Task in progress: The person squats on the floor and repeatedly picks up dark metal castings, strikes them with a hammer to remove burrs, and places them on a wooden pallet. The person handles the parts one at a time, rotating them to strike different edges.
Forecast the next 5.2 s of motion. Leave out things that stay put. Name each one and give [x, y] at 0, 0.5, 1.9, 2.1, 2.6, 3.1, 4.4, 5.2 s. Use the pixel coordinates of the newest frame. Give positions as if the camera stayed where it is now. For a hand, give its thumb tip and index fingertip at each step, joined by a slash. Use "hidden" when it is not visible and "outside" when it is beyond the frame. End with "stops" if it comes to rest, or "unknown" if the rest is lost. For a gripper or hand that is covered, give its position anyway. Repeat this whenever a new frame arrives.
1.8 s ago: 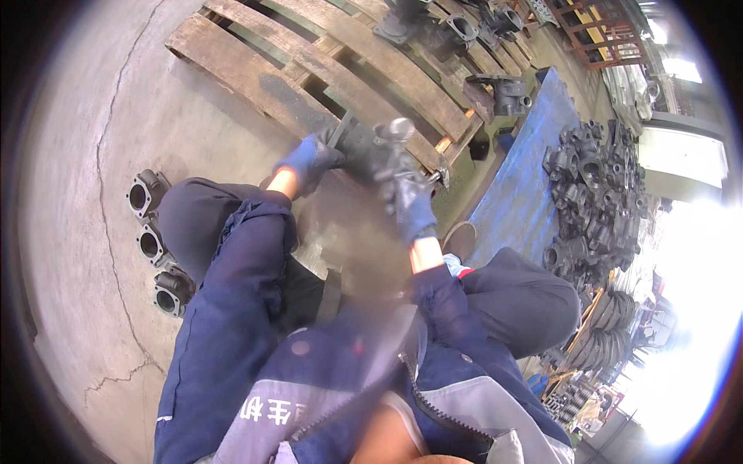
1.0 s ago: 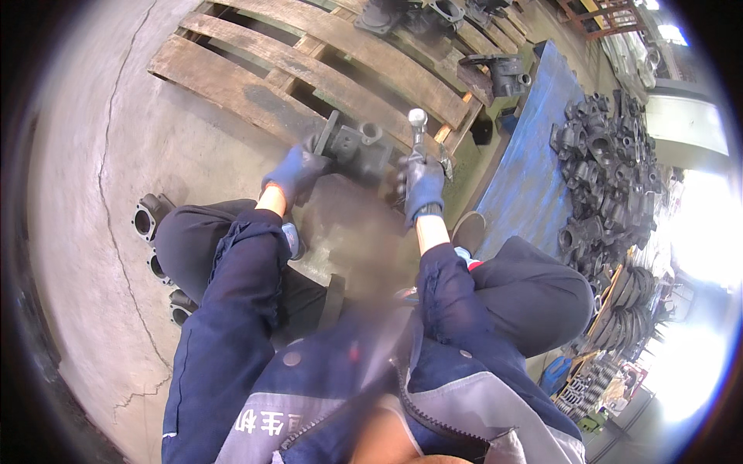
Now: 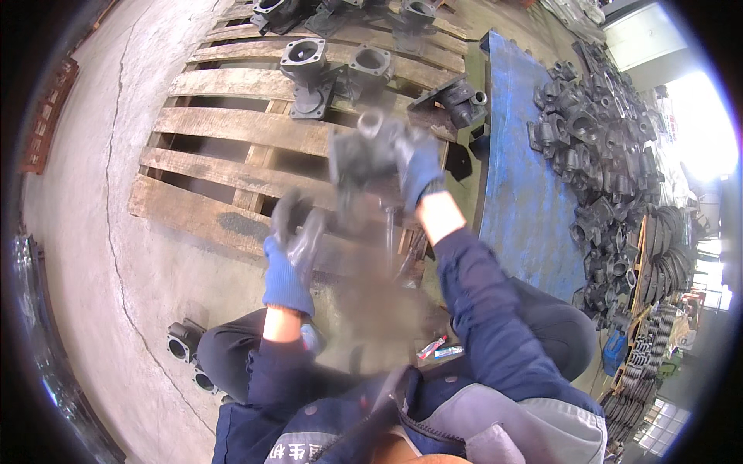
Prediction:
dark metal casting: [369, 157] [415, 74] stops
dark metal casting: hidden hidden [596, 238] [596, 238] [584, 225] [553, 232] [529, 223] [529, 223]
left hand: [317, 217]/[298, 194] [328, 228]/[315, 199] [402, 233]/[399, 218] [378, 176]/[376, 159] [348, 155]/[342, 145] [435, 171]/[434, 163] [508, 232]/[523, 193] [504, 229]/[521, 190]
right hand: [392, 134]/[390, 140] [431, 49]/[440, 52] [500, 273]/[495, 268] [533, 254]/[534, 249] [578, 233]/[584, 224] [536, 226]/[535, 226] [567, 268]/[563, 265] [614, 319]/[620, 322]

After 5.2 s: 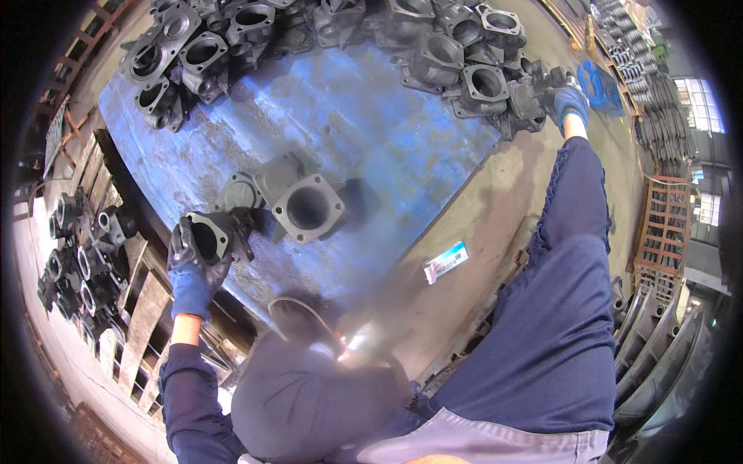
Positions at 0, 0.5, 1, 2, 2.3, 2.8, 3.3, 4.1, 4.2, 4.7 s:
dark metal casting: [551, 89] [540, 132] [425, 149] [240, 139] stops
dark metal casting: [434, 61] [434, 61] [434, 61] [405, 79] [303, 139] [310, 128] stops
dark metal casting: [481, 89] [481, 89] [481, 89] [481, 89] [481, 89] [478, 90] [410, 216] [307, 288] stops
dark metal casting: hidden hidden [520, 116] [520, 116] [520, 116] [520, 116] [520, 116] [496, 158] [501, 160] [496, 190]
left hand: [221, 253]/[180, 217] [225, 249]/[185, 212] [235, 248]/[190, 209] [228, 252]/[189, 216] [228, 252]/[189, 218] [225, 253]/[185, 218] [229, 250]/[188, 213] [222, 246]/[185, 215] stops
right hand: [548, 90]/[564, 82] [550, 117]/[546, 119] [436, 130]/[445, 123] [395, 87]/[402, 76] [281, 110]/[288, 107] [479, 86]/[483, 88] [395, 214]/[409, 214] [458, 146]/[487, 128] [479, 136]/[500, 134] [498, 185]/[501, 183]

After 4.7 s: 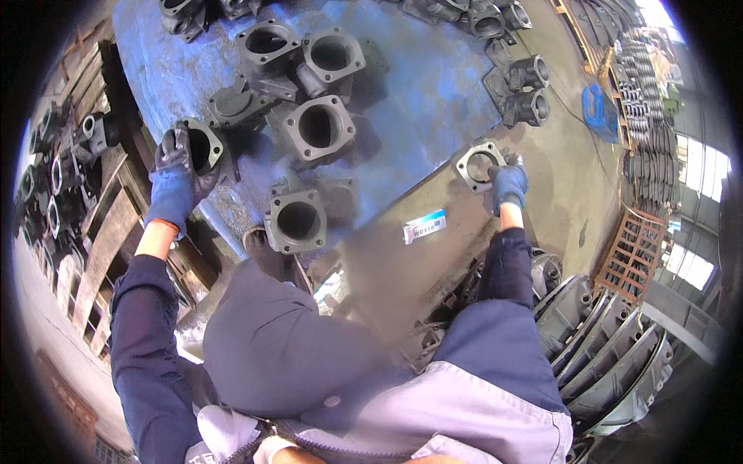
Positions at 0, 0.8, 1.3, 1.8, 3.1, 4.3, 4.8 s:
dark metal casting: [216, 136] [216, 136] [216, 136] [216, 136] [224, 130] [139, 313] [152, 314]
dark metal casting: [486, 168] [394, 123] [394, 123] [394, 123] hidden hidden hidden
dark metal casting: [524, 109] [526, 109] [527, 110] [486, 107] hidden hidden hidden
left hand: [209, 164]/[179, 122] [318, 184]/[324, 130] [307, 172]/[324, 138] [297, 165]/[311, 145] [125, 340]/[112, 330] [94, 377]/[86, 373] [88, 364]/[82, 361]
right hand: [490, 163]/[492, 163] [520, 108]/[539, 104] [533, 113]/[535, 112] [492, 100]/[500, 103] [248, 110]/[259, 114] [165, 295]/[161, 286] [160, 297]/[154, 282]

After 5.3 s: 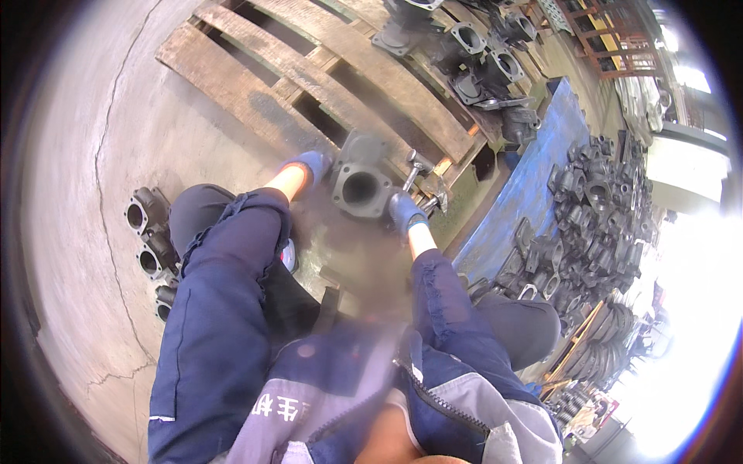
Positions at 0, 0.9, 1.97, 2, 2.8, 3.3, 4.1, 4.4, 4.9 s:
dark metal casting: [361, 179] [447, 196] [453, 241] [457, 244] [465, 233] [451, 224] [455, 219] [466, 212] [454, 201]
left hand: [325, 170]/[320, 175] [427, 150]/[419, 134] [432, 201]/[430, 190] [428, 207]/[432, 192] [420, 188]/[434, 186] [407, 206]/[422, 183] [408, 209]/[424, 198] [419, 198]/[430, 188] [420, 175]/[432, 174]
right hand: [395, 184]/[391, 179] [483, 222]/[482, 217] [497, 250]/[490, 248] [503, 251]/[491, 251] [497, 242]/[492, 229] [490, 240]/[494, 228] [509, 235]/[498, 239] [513, 226]/[500, 236] [500, 233]/[516, 223]

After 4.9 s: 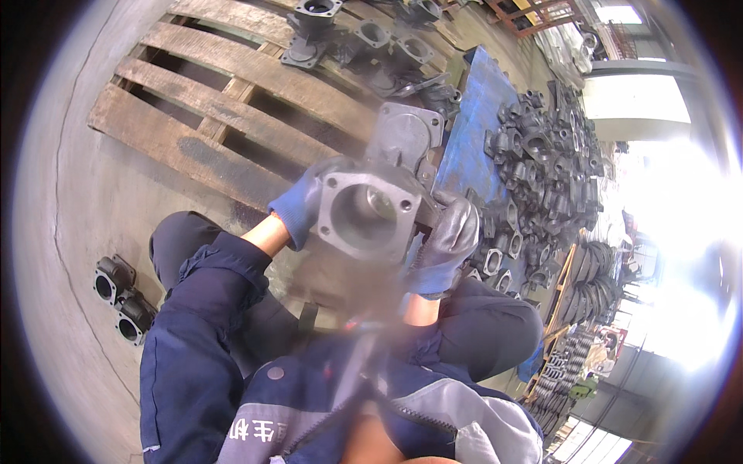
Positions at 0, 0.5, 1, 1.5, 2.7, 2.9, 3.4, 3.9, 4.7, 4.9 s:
dark metal casting: [381, 191] [402, 194] [405, 205] [394, 189] [355, 188] [330, 186] [290, 203] [301, 199] [107, 210] [85, 327]
left hand: [348, 176]/[360, 172] [354, 165]/[364, 160] [350, 164]/[368, 184] [339, 212]/[325, 152] [296, 192]/[307, 193] [277, 175]/[285, 175] [262, 206]/[267, 190] [322, 226]/[318, 223] [86, 211]/[102, 183] [82, 326]/[88, 303]
right hand: [437, 209]/[449, 195] [440, 210]/[449, 194] [457, 209]/[444, 203] [464, 222]/[458, 213] [409, 199]/[393, 192] [361, 205]/[364, 185] [315, 225]/[311, 211] [344, 201]/[344, 202] [491, 91]/[491, 92] [488, 104]/[492, 103]

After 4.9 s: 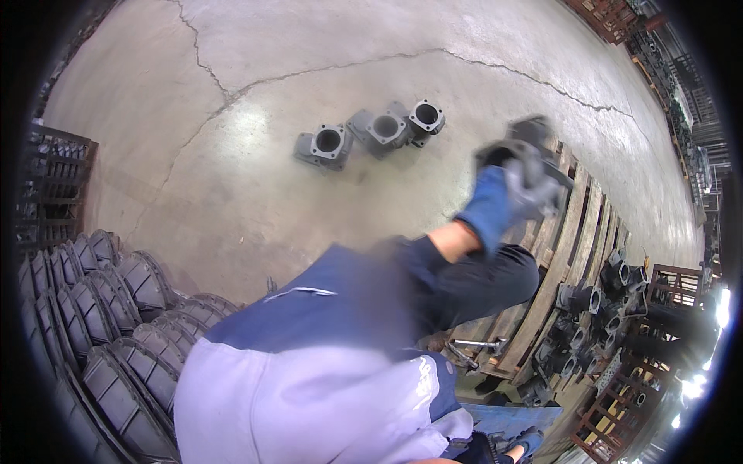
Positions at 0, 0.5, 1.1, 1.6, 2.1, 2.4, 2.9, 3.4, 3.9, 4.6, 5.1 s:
dark metal casting: [522, 165] [292, 216] hidden hidden hidden hidden hidden hidden hidden hidden hidden
dark metal casting: hidden hidden hidden hidden [394, 433] [387, 424] outside [519, 368] [493, 312] [484, 310] [484, 302]
left hand: [545, 184]/[537, 184] [301, 208]/[292, 214] [293, 185]/[287, 177] [587, 158]/[589, 125] [568, 263]/[582, 258] [564, 260]/[578, 253] [573, 308]/[579, 304] [582, 302]/[587, 291] [537, 279]/[533, 271] [500, 300]/[487, 280] [488, 291]/[491, 281]
right hand: [536, 422]/[535, 426] [520, 427]/[519, 429] [486, 459]/[488, 460] outside [382, 429]/[384, 430] [377, 415]/[379, 416] outside [529, 371]/[529, 366] [479, 317]/[480, 315] [481, 399]/[480, 394] [463, 367]/[457, 373]

